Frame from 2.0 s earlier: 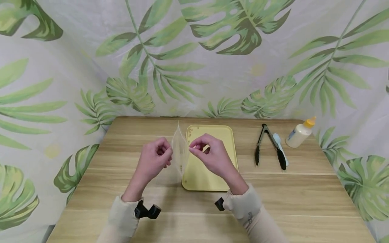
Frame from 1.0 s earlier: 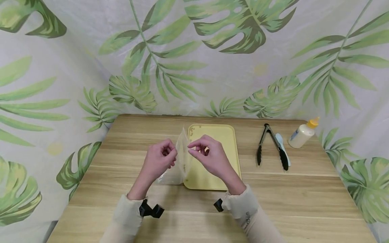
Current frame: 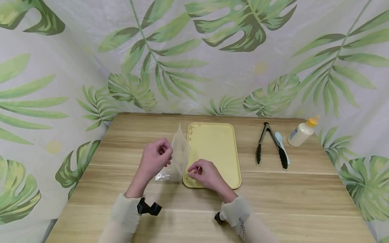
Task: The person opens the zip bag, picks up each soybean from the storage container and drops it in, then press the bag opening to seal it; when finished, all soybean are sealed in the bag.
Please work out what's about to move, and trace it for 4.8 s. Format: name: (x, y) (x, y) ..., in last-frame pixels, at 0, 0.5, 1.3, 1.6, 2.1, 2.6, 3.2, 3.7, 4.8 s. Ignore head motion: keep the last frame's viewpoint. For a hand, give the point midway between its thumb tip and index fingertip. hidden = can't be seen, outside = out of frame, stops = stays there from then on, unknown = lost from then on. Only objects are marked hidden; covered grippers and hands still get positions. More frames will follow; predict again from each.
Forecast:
soybean: (186, 178) (186, 178) (187, 178) (187, 178) (194, 166) (199, 152) (195, 149) (184, 151) hidden
right hand: (182, 173) (180, 178) (181, 178) (181, 177) (188, 166) (193, 152) (187, 150) (178, 151) (189, 143)

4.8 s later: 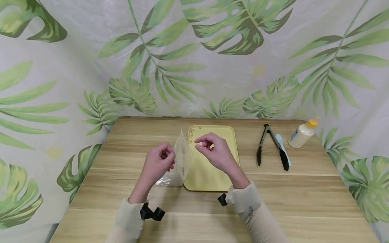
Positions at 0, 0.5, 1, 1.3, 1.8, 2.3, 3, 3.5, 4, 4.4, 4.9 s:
clear plastic zip bag: (179, 162) (176, 161) (171, 161) (170, 161) (171, 162) (172, 162) (173, 162) (174, 161) (176, 161) stops
soybean: (190, 142) (190, 142) (190, 142) (190, 142) (189, 142) (190, 142) (192, 139) (199, 136) (200, 136) (191, 144) (183, 151)
left hand: (167, 155) (162, 155) (157, 154) (157, 155) (158, 155) (160, 155) (161, 155) (161, 155) (164, 155) stops
right hand: (189, 145) (197, 142) (188, 141) (185, 142) (183, 143) (184, 143) (186, 140) (193, 138) (194, 139) (186, 146) (178, 152)

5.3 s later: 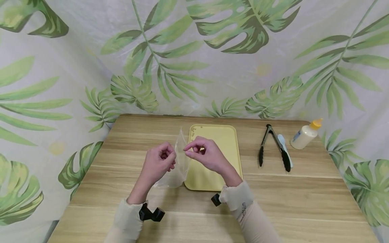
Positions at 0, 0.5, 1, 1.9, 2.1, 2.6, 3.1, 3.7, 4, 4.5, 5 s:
right hand: (179, 151) (195, 135) (189, 139) (185, 140) (185, 140) (185, 140) (185, 140) (185, 140) (185, 140) (186, 138) (188, 136)

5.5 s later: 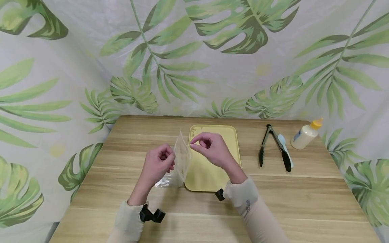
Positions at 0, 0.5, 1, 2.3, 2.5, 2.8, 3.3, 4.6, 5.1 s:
soybean: (190, 144) (182, 151) hidden hidden hidden hidden hidden hidden hidden
soybean: (201, 128) (201, 128) (201, 128) hidden hidden hidden (200, 130) (194, 133) (192, 134)
right hand: (184, 145) (176, 151) (178, 147) (195, 128) (194, 129) (194, 129) (193, 130) (187, 134) (185, 134)

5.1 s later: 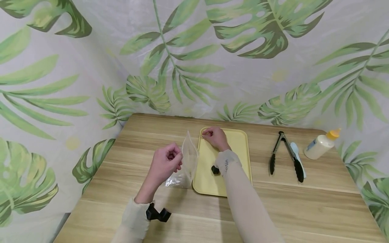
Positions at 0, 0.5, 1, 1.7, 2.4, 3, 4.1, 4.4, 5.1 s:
soybean: (203, 136) (203, 135) (205, 131) (197, 141) (189, 154) hidden hidden hidden hidden
right hand: (196, 135) (197, 135) (198, 131) (192, 142) (184, 154) (189, 146) (196, 138) stops

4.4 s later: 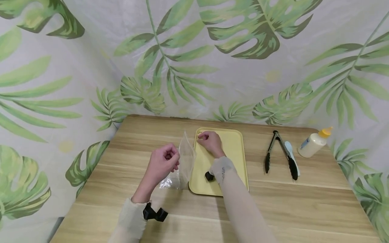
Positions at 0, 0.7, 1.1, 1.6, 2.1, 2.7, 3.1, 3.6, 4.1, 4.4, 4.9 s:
soybean: (198, 139) (199, 139) (200, 139) (202, 131) (193, 143) (188, 146) hidden hidden hidden hidden hidden
right hand: (191, 139) (192, 139) (194, 138) (196, 131) (187, 143) (182, 147) (185, 142) (196, 127) (193, 137) (192, 139) (191, 140)

